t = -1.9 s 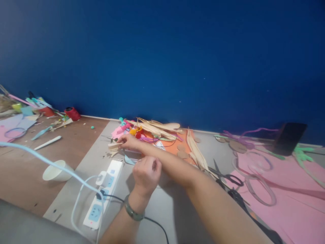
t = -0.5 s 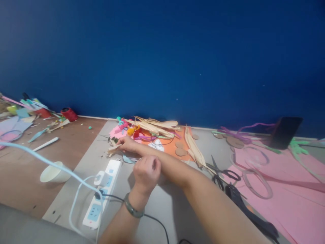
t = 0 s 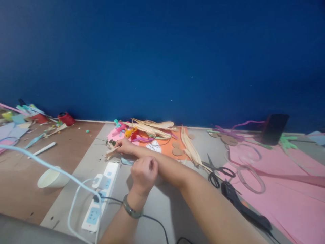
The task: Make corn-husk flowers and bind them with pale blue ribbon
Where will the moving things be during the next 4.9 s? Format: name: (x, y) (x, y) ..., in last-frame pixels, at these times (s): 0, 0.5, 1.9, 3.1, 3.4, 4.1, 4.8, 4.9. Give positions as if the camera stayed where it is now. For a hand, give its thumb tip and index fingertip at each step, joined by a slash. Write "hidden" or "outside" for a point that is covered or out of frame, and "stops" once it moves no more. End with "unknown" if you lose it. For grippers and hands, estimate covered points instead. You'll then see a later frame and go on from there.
small pale corn husk piece: (112, 150) (148, 145) (179, 175) (176, 177) (174, 176) (170, 172) (163, 165) (162, 163)
black scissors: (215, 171) (215, 171) (215, 171) (207, 167) (211, 169) (224, 172) (190, 189) (185, 187)
left hand: (151, 160)/(154, 164) (150, 157)/(140, 152) (177, 174)/(175, 175) (176, 171)/(173, 174) (174, 170)/(171, 172) (171, 167)/(166, 169) (164, 160)/(160, 162) (163, 160)/(160, 161)
right hand: (115, 153)/(115, 151) (151, 151)/(151, 143) (182, 181)/(180, 167) (209, 170)/(209, 167) (220, 179)/(218, 177) (243, 190)/(238, 189) (189, 202)/(196, 193) (186, 206)/(195, 188)

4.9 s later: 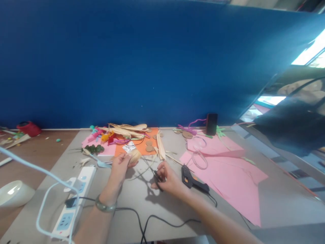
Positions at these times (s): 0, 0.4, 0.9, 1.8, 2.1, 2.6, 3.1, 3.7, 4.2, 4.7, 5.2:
small pale corn husk piece: (134, 157) (137, 158) (138, 158) (141, 162) (141, 162) (145, 164) (149, 170) (147, 164) (147, 162) (136, 157) (135, 156)
black scissors: (154, 174) (150, 175) (149, 173) (150, 172) (150, 172) (153, 175) (161, 167) (159, 165) (159, 161) (153, 172) (146, 178)
left hand: (134, 153)/(132, 156) (136, 155)/(135, 157) (137, 155)/(136, 158) (141, 157)/(140, 161) (140, 157)/(140, 161) (144, 161)/(144, 164) (151, 173)/(149, 166) (145, 166)/(141, 165) (147, 165)/(140, 166) (139, 158)/(136, 157) (138, 157)/(136, 157)
right hand: (152, 186)/(159, 171) (146, 183)/(151, 173) (145, 180)/(150, 172) (145, 177)/(151, 172) (147, 177)/(151, 173) (148, 177)/(153, 175) (153, 171)/(159, 164) (152, 167)/(157, 162) (153, 163)/(158, 158) (146, 179)/(152, 169) (140, 186)/(147, 175)

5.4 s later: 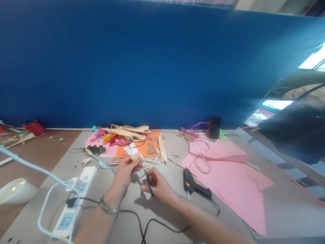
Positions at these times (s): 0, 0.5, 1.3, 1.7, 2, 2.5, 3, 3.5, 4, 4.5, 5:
small pale corn husk piece: (138, 159) (140, 160) (142, 161) (142, 162) (142, 163) (145, 166) (143, 163) (144, 165) stops
black scissors: (148, 180) (149, 179) (150, 179) (151, 179) (151, 179) (156, 177) (153, 182) stops
left hand: (140, 160)/(139, 159) (144, 163)/(140, 163) (143, 163)/(140, 165) (144, 164)/(140, 166) (146, 166)/(143, 167) (147, 166)/(145, 168) (143, 162)/(139, 163) stops
right hand: (141, 187)/(148, 176) (142, 185)/(149, 175) (143, 183)/(150, 177) (144, 182)/(152, 178) (144, 181)/(152, 178) (150, 179)/(157, 178) (147, 189)/(154, 180) (145, 186)/(152, 179) stops

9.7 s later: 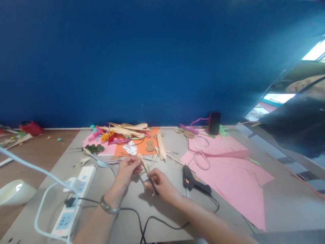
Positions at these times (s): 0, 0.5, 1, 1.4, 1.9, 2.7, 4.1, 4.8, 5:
small pale corn husk piece: (144, 163) (144, 163) (143, 163) (138, 159) (141, 161) (145, 164) (139, 158) stops
black scissors: (150, 179) (151, 179) (151, 179) (151, 179) (157, 170) (156, 161) (148, 174) stops
right hand: (144, 182)/(151, 177) (145, 181)/(151, 177) (145, 181)/(151, 176) (145, 182)/(151, 177) (149, 173)/(156, 166) (149, 165)/(155, 158) (142, 179)/(148, 173) stops

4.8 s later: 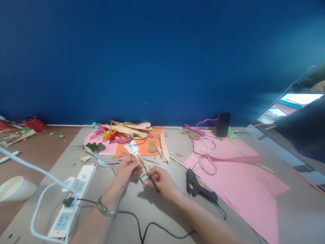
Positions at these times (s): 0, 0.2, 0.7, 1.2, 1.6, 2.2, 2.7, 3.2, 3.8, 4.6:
small pale corn husk piece: (140, 161) (140, 160) hidden hidden hidden (146, 175) (146, 167) (137, 157) stops
black scissors: (151, 178) (151, 178) (153, 172) (153, 173) (154, 172) (155, 169) (157, 167) (149, 179) stops
left hand: (141, 162)/(138, 164) (142, 162)/(138, 165) (139, 163)/(135, 165) (137, 166)/(137, 161) (137, 166)/(139, 162) (146, 173)/(147, 175) (147, 166)/(144, 167) (138, 159)/(136, 162) (141, 160)/(138, 164) (140, 161)/(137, 164)
right hand: (143, 182)/(151, 177) (143, 182)/(151, 177) (145, 176)/(154, 173) (145, 175)/(154, 171) (148, 174)/(154, 168) (148, 174)/(155, 166) (150, 170)/(156, 165) (141, 184)/(149, 175) (142, 183)/(149, 176) (142, 182)/(151, 178)

